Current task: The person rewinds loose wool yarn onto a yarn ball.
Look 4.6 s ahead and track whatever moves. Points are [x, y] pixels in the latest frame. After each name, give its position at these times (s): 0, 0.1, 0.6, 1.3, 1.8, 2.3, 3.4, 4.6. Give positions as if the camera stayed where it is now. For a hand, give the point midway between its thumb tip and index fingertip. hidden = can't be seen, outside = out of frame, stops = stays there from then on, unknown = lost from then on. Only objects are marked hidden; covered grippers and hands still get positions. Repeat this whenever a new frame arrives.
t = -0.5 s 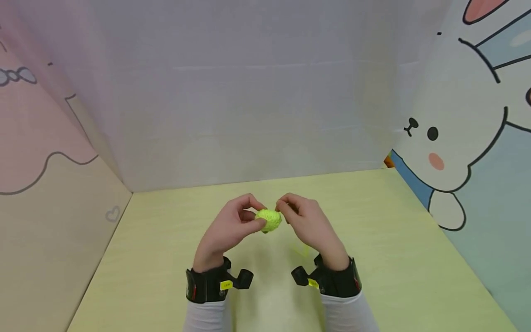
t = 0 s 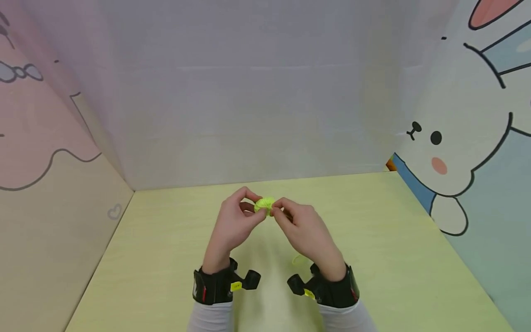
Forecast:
neon yellow yarn ball: [265, 205] [264, 201] [261, 193] [269, 221] [263, 197] [268, 207] [265, 201] [274, 229]
left hand: [263, 207] [262, 203] [254, 195] [265, 221] [260, 198] [262, 205] [260, 202] [268, 228]
right hand: [271, 212] [269, 214] [263, 222] [275, 212] [266, 220] [270, 223] [266, 217] [276, 213]

